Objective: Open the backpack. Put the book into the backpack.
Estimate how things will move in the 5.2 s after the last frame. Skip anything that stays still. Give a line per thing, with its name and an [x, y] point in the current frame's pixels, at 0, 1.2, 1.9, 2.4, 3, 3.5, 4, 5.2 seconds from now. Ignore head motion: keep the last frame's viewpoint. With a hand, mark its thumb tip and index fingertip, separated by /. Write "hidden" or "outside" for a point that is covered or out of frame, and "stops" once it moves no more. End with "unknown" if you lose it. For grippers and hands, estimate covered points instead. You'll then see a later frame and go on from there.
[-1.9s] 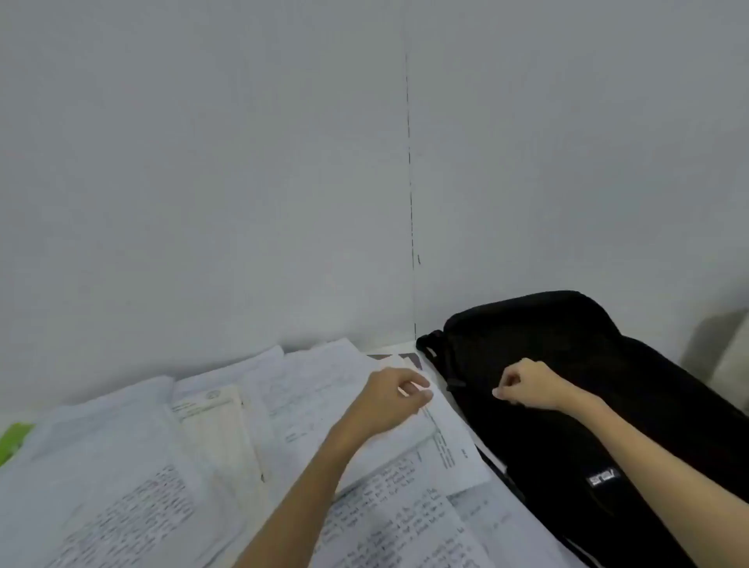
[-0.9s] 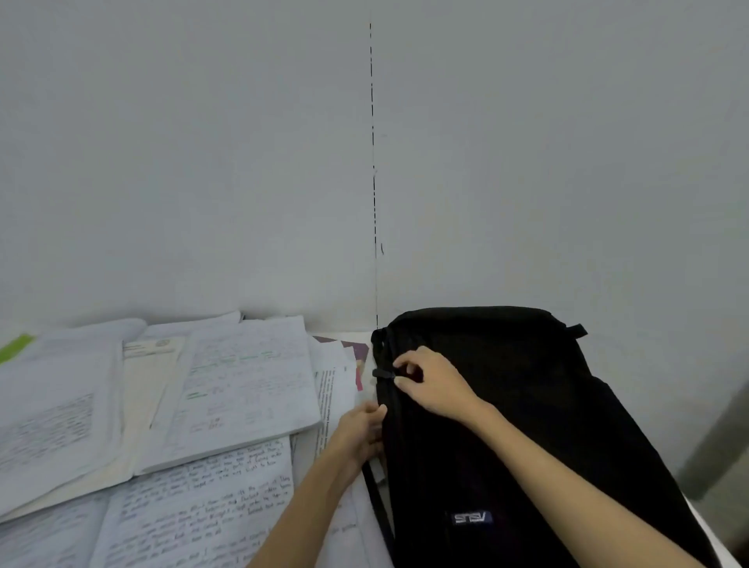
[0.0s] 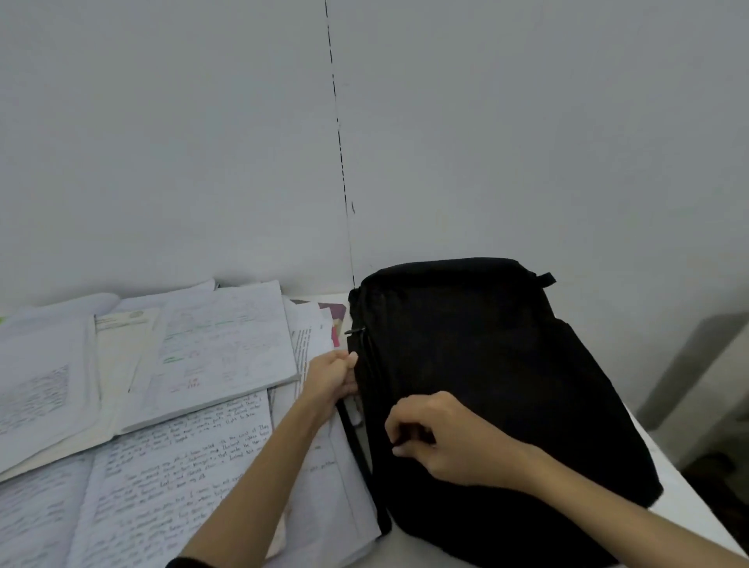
black ASUS backpack: [491, 392] [481, 414] [489, 420] [519, 422] [513, 411] [488, 366] outside outside
worn green notebook with loose pages: [41, 392] [41, 392] hidden hidden hidden hidden hidden outside
left hand: [355, 352]/[364, 359] [384, 459]/[385, 461] [510, 488]/[497, 484] [629, 471]/[602, 456] [573, 375]/[562, 382] [535, 327]/[520, 334] [494, 383]/[497, 385] outside
right hand: [391, 441]/[386, 440] [414, 503]/[413, 501] [571, 492]/[584, 508] [669, 465]/[659, 475] [598, 340]/[601, 349] [559, 310]/[562, 319] [515, 328]/[517, 339] [12, 374]/[45, 373]

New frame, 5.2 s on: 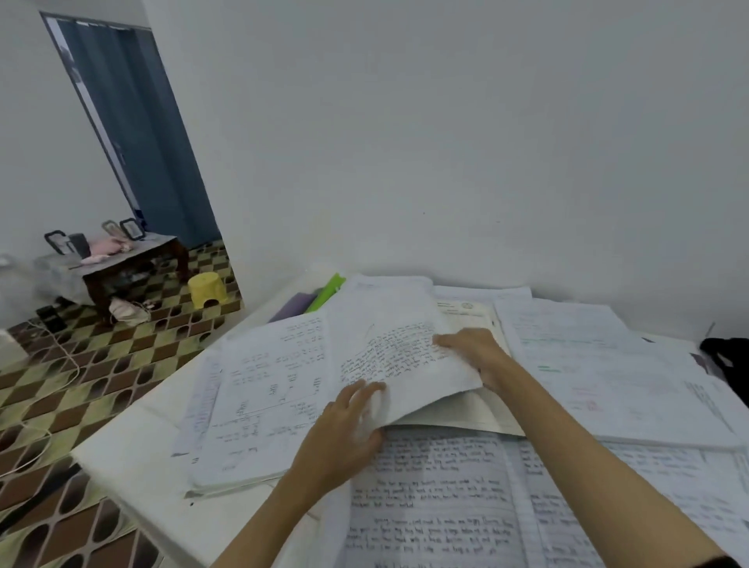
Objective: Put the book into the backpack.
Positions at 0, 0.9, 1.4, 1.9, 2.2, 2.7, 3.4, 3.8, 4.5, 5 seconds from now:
worn green notebook with loose pages: [328, 375] [272, 390] [279, 389] [280, 387] [267, 380] [332, 323] [470, 253] [527, 259] [553, 375] [621, 238]
left hand: [387, 426]/[386, 381] [233, 403]/[223, 412] [237, 411]/[223, 414] [250, 401]/[249, 403] [242, 335]/[272, 347] [315, 306]/[330, 304] [444, 269]/[431, 244] [495, 250]/[482, 237] [489, 367]/[496, 357] [549, 236]/[540, 208]
right hand: [431, 340]/[441, 345] [314, 359]/[312, 352] [335, 350]/[330, 342] [331, 353]/[325, 346] [290, 347]/[298, 356] [360, 305]/[357, 301] [534, 268]/[533, 264] [582, 260]/[593, 246] [655, 361]/[645, 345] [700, 212]/[690, 216]

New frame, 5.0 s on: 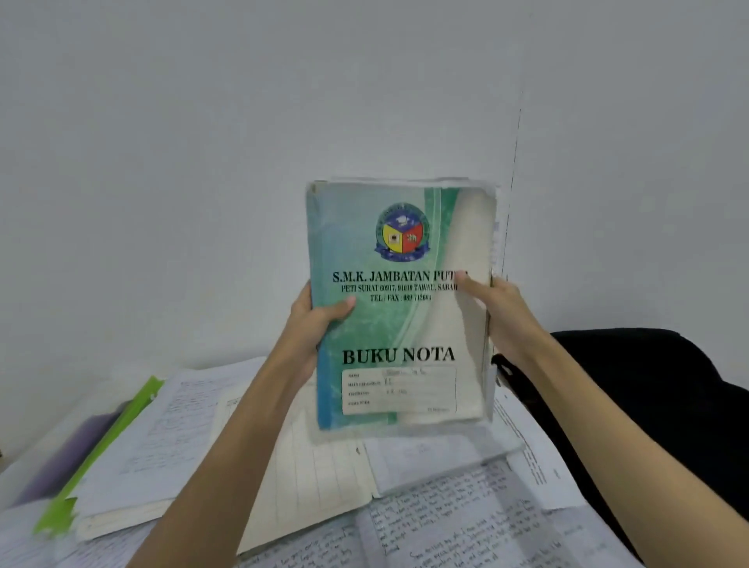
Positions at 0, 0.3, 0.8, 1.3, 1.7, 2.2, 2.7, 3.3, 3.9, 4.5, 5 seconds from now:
worn green notebook with loose pages: [401, 307] [418, 331] [416, 329] [413, 315] [400, 326] [399, 323] [402, 322] [400, 324] [399, 325] [476, 328] outside
left hand: [357, 305]/[346, 280] [360, 262]/[355, 260] [351, 224]/[347, 250] [379, 289]/[374, 302] [372, 324]/[368, 326] [369, 325]/[367, 331] [368, 323]/[367, 326] [355, 302]/[360, 312] [366, 322]/[364, 328] [435, 312]/[433, 315] outside/[727, 511]
right hand: [453, 272]/[450, 275] [450, 277]/[460, 289] [468, 258]/[460, 285] [464, 287]/[447, 292] [461, 302]/[459, 314] [462, 319]/[449, 342] [461, 303]/[447, 325] [489, 217]/[507, 197] [436, 292]/[448, 285] [517, 334]/[509, 322] outside

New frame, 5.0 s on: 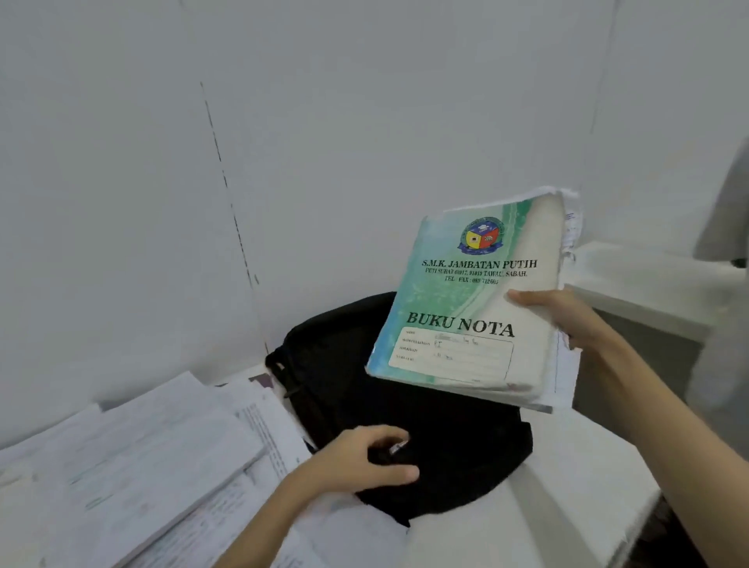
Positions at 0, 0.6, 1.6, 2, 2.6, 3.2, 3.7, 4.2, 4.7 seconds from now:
black ASUS backpack: [398, 416] [395, 418] [427, 396] [433, 397] [429, 372] [420, 374] [350, 378] stops
worn green notebook with loose pages: [474, 299] [487, 324] [448, 381] [443, 379] [412, 374] [404, 374] [473, 360] hidden hidden
teal notebook with blank label: [105, 486] [105, 486] [105, 486] [105, 486] [105, 486] [105, 486] [105, 486] [63, 533] [53, 465]
left hand: [419, 468]/[413, 433] [307, 373]/[308, 375] [405, 274]/[403, 291] [413, 261]/[412, 278] [402, 246]/[407, 261] [393, 256]/[397, 267] [353, 386]/[348, 385] outside [50, 477]/[99, 471]
right hand: [508, 300]/[501, 289] [508, 315]/[497, 308] [497, 370]/[508, 357] [491, 363]/[493, 363] [425, 385]/[421, 389] [427, 387]/[418, 377] [385, 348]/[376, 343] [70, 545]/[69, 543] [174, 376]/[150, 417]

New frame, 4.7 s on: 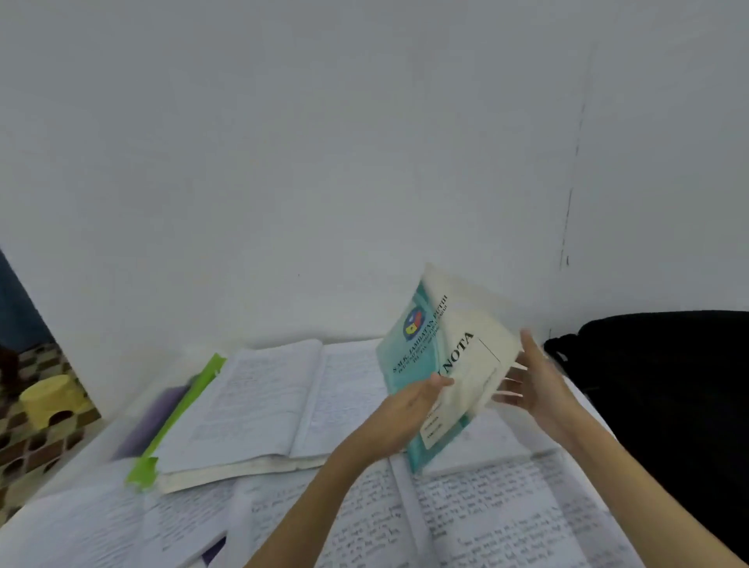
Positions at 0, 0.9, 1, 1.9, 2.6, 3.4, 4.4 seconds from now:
black ASUS backpack: [673, 416] [673, 416] [673, 416] [673, 416] [673, 416] [673, 416] [743, 487]
teal notebook with blank label: [451, 369] [436, 299] [420, 283] [401, 301] [405, 315] outside outside
left hand: [442, 376]/[459, 386] [400, 333]/[393, 312] [390, 322]/[386, 303] [390, 331]/[387, 324] [399, 355]/[391, 345] outside/[744, 371] [659, 414]/[660, 412]
right hand: [515, 331]/[485, 359] [481, 310]/[499, 308] [470, 291]/[496, 278] [450, 299]/[466, 295] [460, 327]/[468, 315] outside outside

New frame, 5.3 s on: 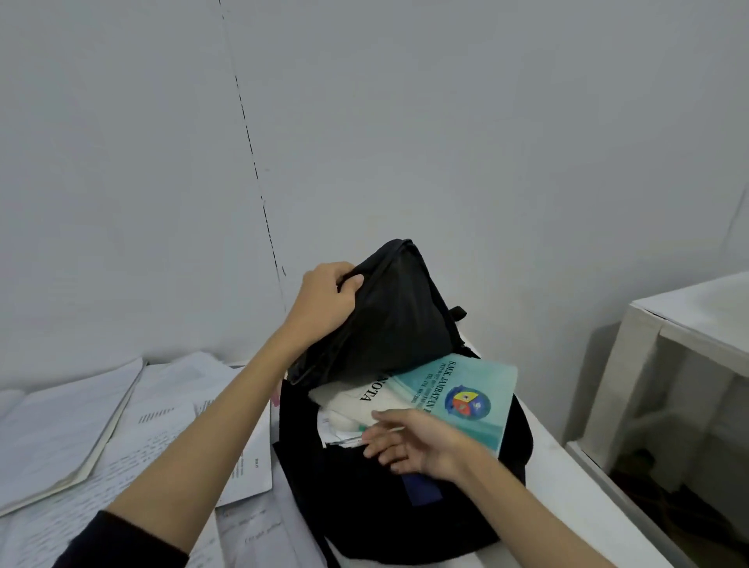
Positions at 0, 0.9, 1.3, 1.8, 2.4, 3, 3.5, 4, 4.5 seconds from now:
black ASUS backpack: [398, 416] [403, 412] [405, 395] [405, 387] [403, 390] [191, 386] stops
teal notebook with blank label: [427, 401] [410, 405] [396, 398] [395, 398] [396, 404] hidden hidden hidden hidden
green notebook with filled-in label: [58, 433] [58, 433] [58, 433] [58, 433] [58, 433] [58, 433] outside outside [89, 443]
left hand: [355, 273]/[352, 293] [376, 260]/[382, 274] [379, 250]/[387, 263] [371, 253]/[384, 258] [370, 274]/[382, 278] [56, 454]/[62, 447] outside outside outside
right hand: [369, 418]/[364, 443] [476, 385]/[490, 377] [423, 408]/[420, 404] [436, 408]/[459, 407] [435, 406]/[449, 387] [184, 415]/[187, 412] outside outside [73, 411]/[84, 424]

